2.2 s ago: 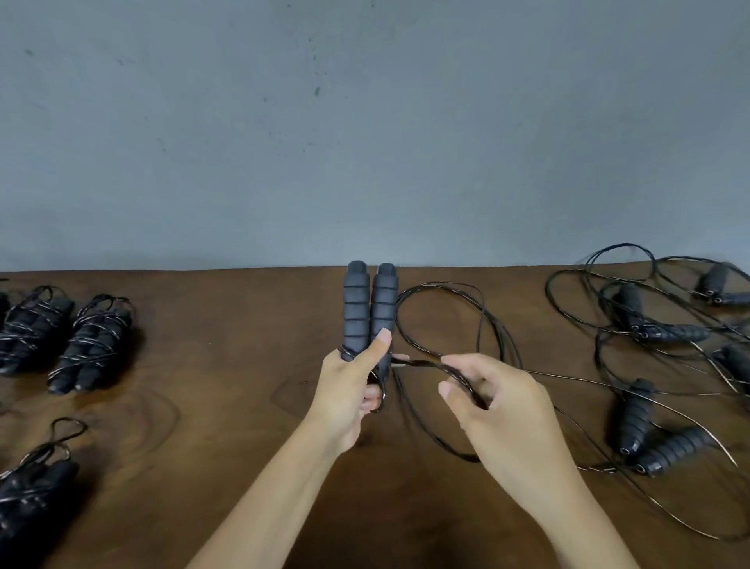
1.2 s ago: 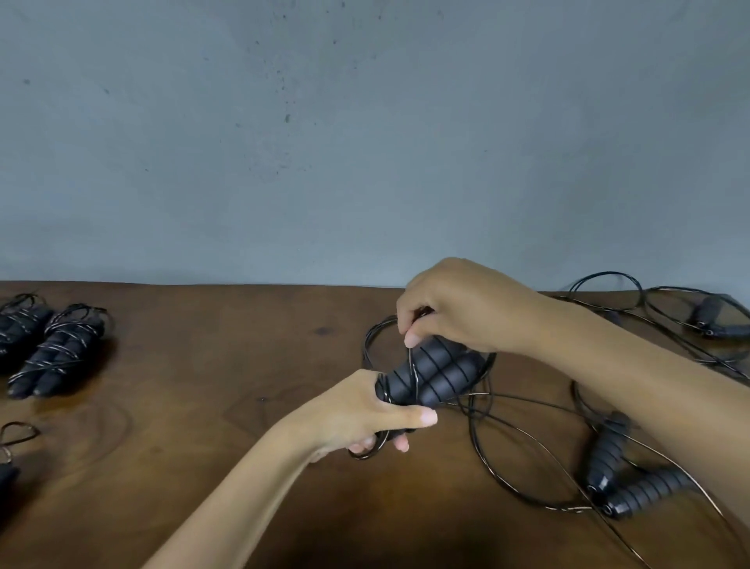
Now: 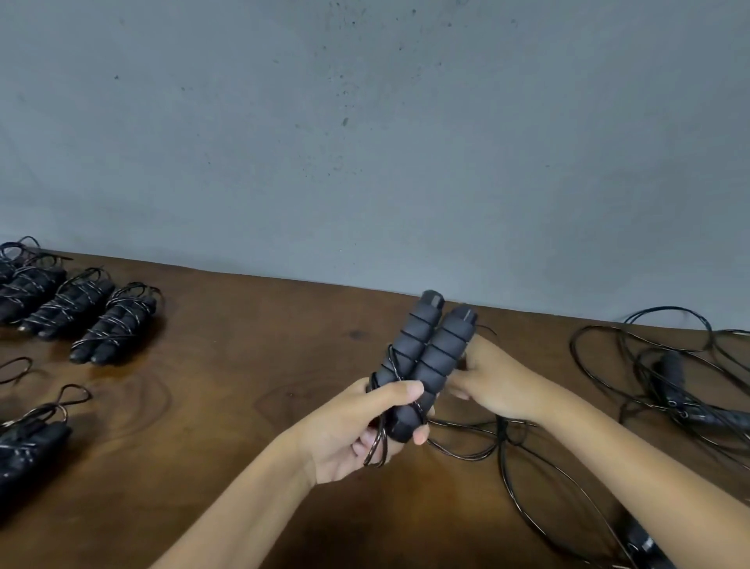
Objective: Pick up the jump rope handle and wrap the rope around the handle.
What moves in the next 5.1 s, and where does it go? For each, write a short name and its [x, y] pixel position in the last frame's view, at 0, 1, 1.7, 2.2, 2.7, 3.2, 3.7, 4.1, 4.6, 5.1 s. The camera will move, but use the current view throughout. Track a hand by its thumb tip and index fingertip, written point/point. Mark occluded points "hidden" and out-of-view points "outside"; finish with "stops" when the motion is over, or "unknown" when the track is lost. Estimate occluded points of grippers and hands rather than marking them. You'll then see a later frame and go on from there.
black jump rope with foam handles: [420, 364] [345, 325] [432, 354] [448, 362] [395, 333] [386, 328] [437, 357] [440, 375] [404, 341] [380, 331]
left hand: [424, 388]/[436, 402] [358, 336]/[357, 352] [430, 382]/[415, 391] [438, 399]/[429, 405] [404, 344]/[407, 370] [400, 339]/[395, 364] [438, 381]/[424, 393] [430, 409]/[411, 412] [411, 376]/[414, 376] [391, 344]/[396, 363]
right hand: [434, 374]/[450, 393] [442, 345]/[431, 362] [422, 274]/[422, 294] [439, 311]/[448, 329] [446, 310]/[479, 339] [473, 286]/[454, 289] [442, 297]/[452, 287] [437, 308]/[450, 303] [440, 295]/[455, 327] [471, 298]/[453, 303]

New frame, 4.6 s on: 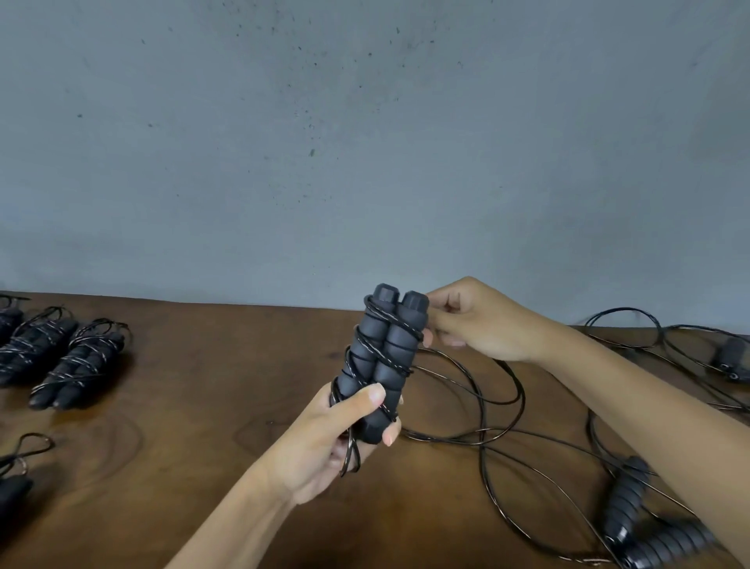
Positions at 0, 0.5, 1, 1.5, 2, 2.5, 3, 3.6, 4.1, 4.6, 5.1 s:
black jump rope with foam handles: [380, 358] [356, 350] [371, 349] [405, 365] [414, 372] [414, 381] [407, 378] [305, 311] [312, 326] [304, 331] [306, 331]
left hand: [388, 391]/[391, 392] [367, 362]/[373, 381] [384, 360]/[378, 382] [405, 387]/[391, 400] [405, 398]/[373, 384] [385, 398]/[379, 370] [387, 399]/[376, 366] [327, 335]/[332, 345] [342, 349]/[330, 373] [324, 351]/[361, 380] [333, 350]/[371, 378]
right hand: [410, 312]/[427, 341] [439, 313]/[423, 319] [448, 293]/[427, 297] [428, 294]/[426, 290] [420, 330]/[412, 334] [409, 352]/[390, 353] [401, 338]/[379, 340] [380, 330]/[375, 374] [358, 344]/[340, 388] [330, 389]/[314, 445] [311, 387]/[297, 445]

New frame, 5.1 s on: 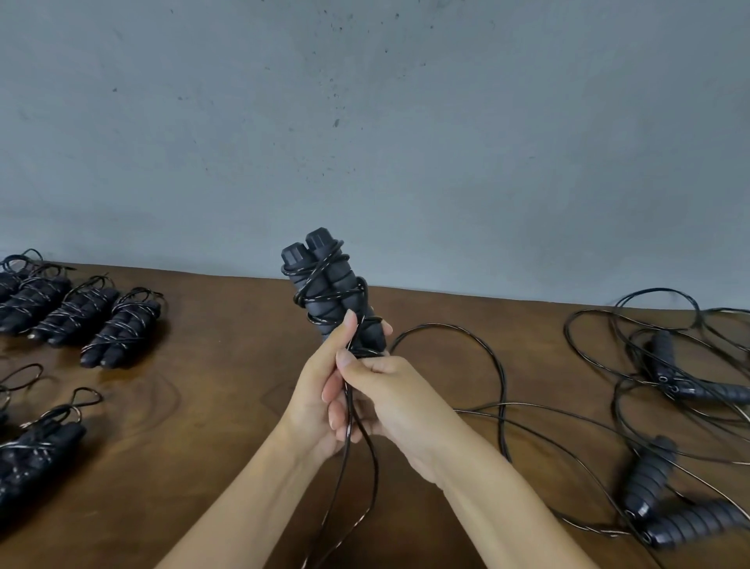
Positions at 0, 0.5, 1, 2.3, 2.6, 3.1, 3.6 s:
black jump rope with foam handles: [332, 293] [346, 292] [356, 294] [374, 374] [390, 390] [410, 392] [410, 400]
left hand: [357, 312]/[394, 343] [340, 310]/[394, 324] [340, 321]/[410, 346] [297, 270]/[399, 348] [394, 322]/[415, 355] [438, 334]/[432, 351] [438, 340]/[421, 362]
right hand: [336, 346]/[323, 399] [356, 336]/[341, 397] [365, 351]/[353, 393] [434, 357]/[454, 400] [437, 349]/[450, 384] [441, 352]/[457, 373] [433, 365]/[449, 385]

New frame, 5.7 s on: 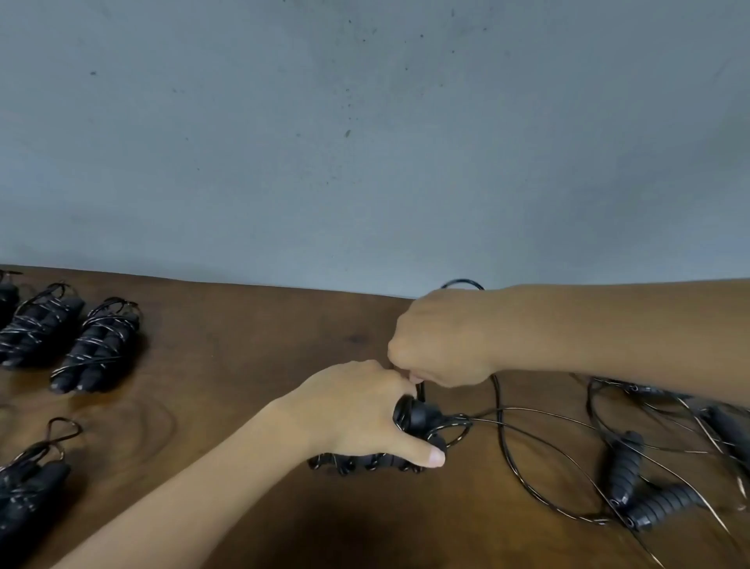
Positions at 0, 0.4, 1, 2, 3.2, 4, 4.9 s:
black jump rope with foam handles: [381, 452] [355, 425] [342, 426] [326, 418] [327, 381] [337, 381] [329, 391]
left hand: [441, 455]/[402, 427] [411, 396]/[373, 397] [375, 386]/[355, 388] [346, 355]/[367, 368] [335, 338]/[332, 348] [353, 347]/[350, 347] [354, 359]/[344, 363]

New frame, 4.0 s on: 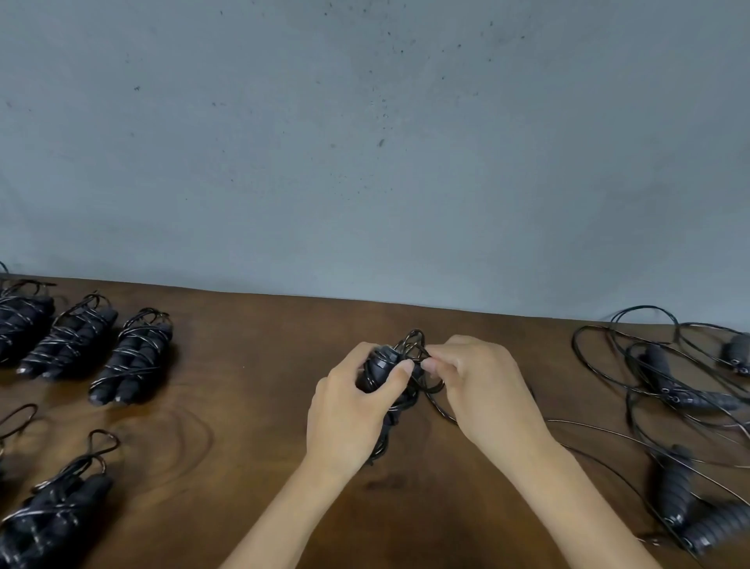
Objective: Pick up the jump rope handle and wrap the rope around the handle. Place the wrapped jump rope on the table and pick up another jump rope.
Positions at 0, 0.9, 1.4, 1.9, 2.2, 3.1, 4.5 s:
black jump rope with foam handles: [387, 393] [377, 420] [346, 434] [314, 440] [322, 435] [220, 471] [190, 369]
left hand: [405, 358]/[398, 358] [409, 370]/[393, 374] [395, 377]/[370, 383] [379, 391]/[354, 390] [382, 402]/[356, 395] [317, 376]/[302, 415] [272, 310]/[252, 315]
right hand: [429, 354]/[447, 384] [425, 358]/[411, 316] [406, 361]/[395, 333] [397, 371]/[388, 389] [377, 373]/[380, 386] [384, 335]/[369, 342] [361, 370]/[345, 368]

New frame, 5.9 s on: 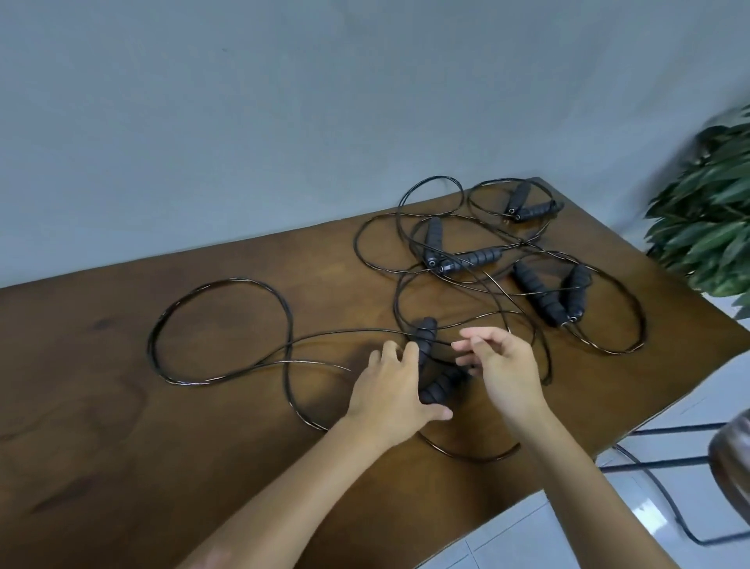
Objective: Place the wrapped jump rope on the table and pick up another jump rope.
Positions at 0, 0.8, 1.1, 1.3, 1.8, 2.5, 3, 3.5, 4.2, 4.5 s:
black jump rope with foam handles: [431, 366] [426, 357] [430, 335] [409, 310] [378, 278] [395, 244] [398, 210] [355, 202] [345, 233] [343, 235]
left hand: [449, 405]/[415, 351] [437, 397]/[412, 361] [443, 368]/[439, 333] [409, 331]/[427, 311] [353, 289]/[397, 277] [216, 175]/[246, 204] [174, 154]/[144, 142] [331, 179]/[367, 201] [351, 228]/[377, 220] [346, 228]/[376, 224]
right hand: [480, 339]/[463, 334] [489, 310]/[448, 309] [383, 198]/[362, 205] [363, 138]/[366, 174] [347, 208]/[365, 192] [343, 170]/[394, 99] [349, 116]/[387, 38] [287, 92]/[328, 11] [310, 126]/[303, 122] [308, 134]/[297, 134]

